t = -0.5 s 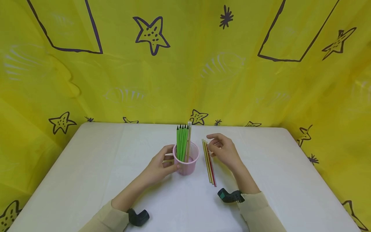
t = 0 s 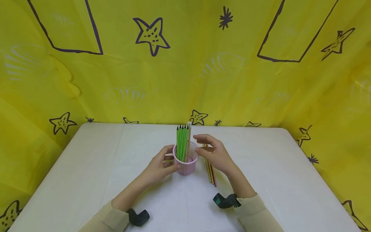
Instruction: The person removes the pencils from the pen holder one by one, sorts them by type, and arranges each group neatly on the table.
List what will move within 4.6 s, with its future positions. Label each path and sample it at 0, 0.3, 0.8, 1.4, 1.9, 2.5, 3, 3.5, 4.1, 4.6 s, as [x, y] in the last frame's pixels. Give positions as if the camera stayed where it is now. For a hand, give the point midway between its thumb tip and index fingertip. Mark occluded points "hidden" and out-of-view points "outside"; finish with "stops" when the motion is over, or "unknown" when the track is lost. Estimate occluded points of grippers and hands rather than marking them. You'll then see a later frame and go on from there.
gold pencil with white eraser: [188, 143] [188, 143] [189, 143] [191, 143] [195, 141] [201, 138] [204, 137] [207, 136] [213, 137] [214, 140]
right hand: [198, 143] [193, 146] [193, 146] [195, 143] [199, 140] [207, 135] [211, 132] [214, 129] [217, 130] [220, 129]

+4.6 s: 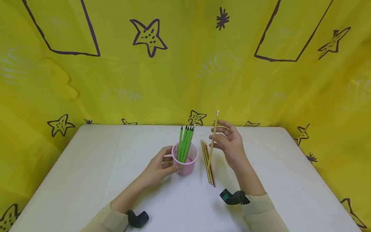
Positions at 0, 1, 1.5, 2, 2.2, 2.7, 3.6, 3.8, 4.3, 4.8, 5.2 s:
gold pencil with white eraser: [213, 140] [219, 145] [219, 149] [220, 155] [219, 157] [217, 162] [215, 164] [214, 168] stops
right hand: [218, 129] [221, 133] [220, 138] [219, 142] [218, 145] [216, 149] [214, 151] [213, 149] [202, 141] [193, 148] [193, 148]

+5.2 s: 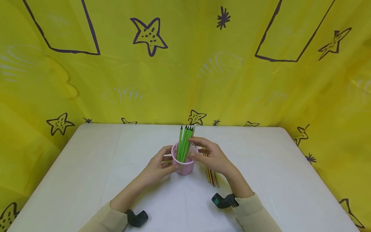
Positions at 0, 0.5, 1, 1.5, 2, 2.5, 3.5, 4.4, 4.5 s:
gold pencil with white eraser: [191, 144] [192, 144] [193, 144] [195, 143] [197, 142] [198, 140] [206, 135] [214, 136] [215, 137]
right hand: [192, 148] [195, 146] [197, 144] [199, 143] [201, 141] [203, 140] [212, 134] [220, 130] [220, 130]

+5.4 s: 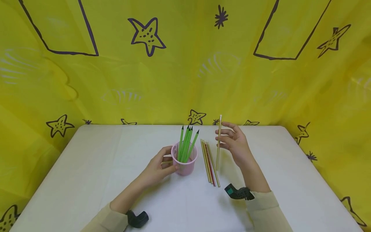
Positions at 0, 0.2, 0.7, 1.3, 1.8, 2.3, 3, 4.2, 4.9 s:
gold pencil with white eraser: [219, 142] [221, 146] [220, 151] [219, 160] [218, 162] [214, 176] stops
left hand: [180, 158] [180, 157] [180, 158] [180, 158] [180, 158] [180, 157] [179, 157] [179, 138] [184, 139]
right hand: [223, 130] [222, 132] [220, 139] [218, 146] [217, 149] [214, 146] [193, 150] [190, 158] [188, 156]

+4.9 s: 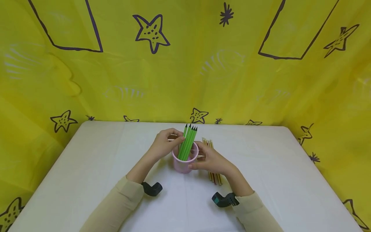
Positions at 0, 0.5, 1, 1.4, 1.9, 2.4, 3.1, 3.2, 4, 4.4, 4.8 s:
green pencil with black tip: [183, 142] [178, 138] [171, 133] [162, 126] [150, 122] [140, 125] [136, 135] [136, 136] [135, 146] [134, 149] [133, 151]
left hand: [186, 138] [180, 132] [172, 125] [163, 119] [151, 114] [144, 115] [142, 124] [142, 124] [140, 136] [140, 140] [139, 142]

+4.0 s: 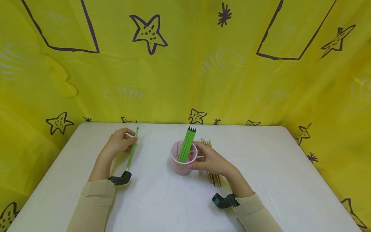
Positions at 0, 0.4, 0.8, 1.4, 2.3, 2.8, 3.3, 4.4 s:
left hand: [138, 137] [138, 141] [137, 144] [137, 146] [145, 134] [172, 142] [185, 152] [186, 148]

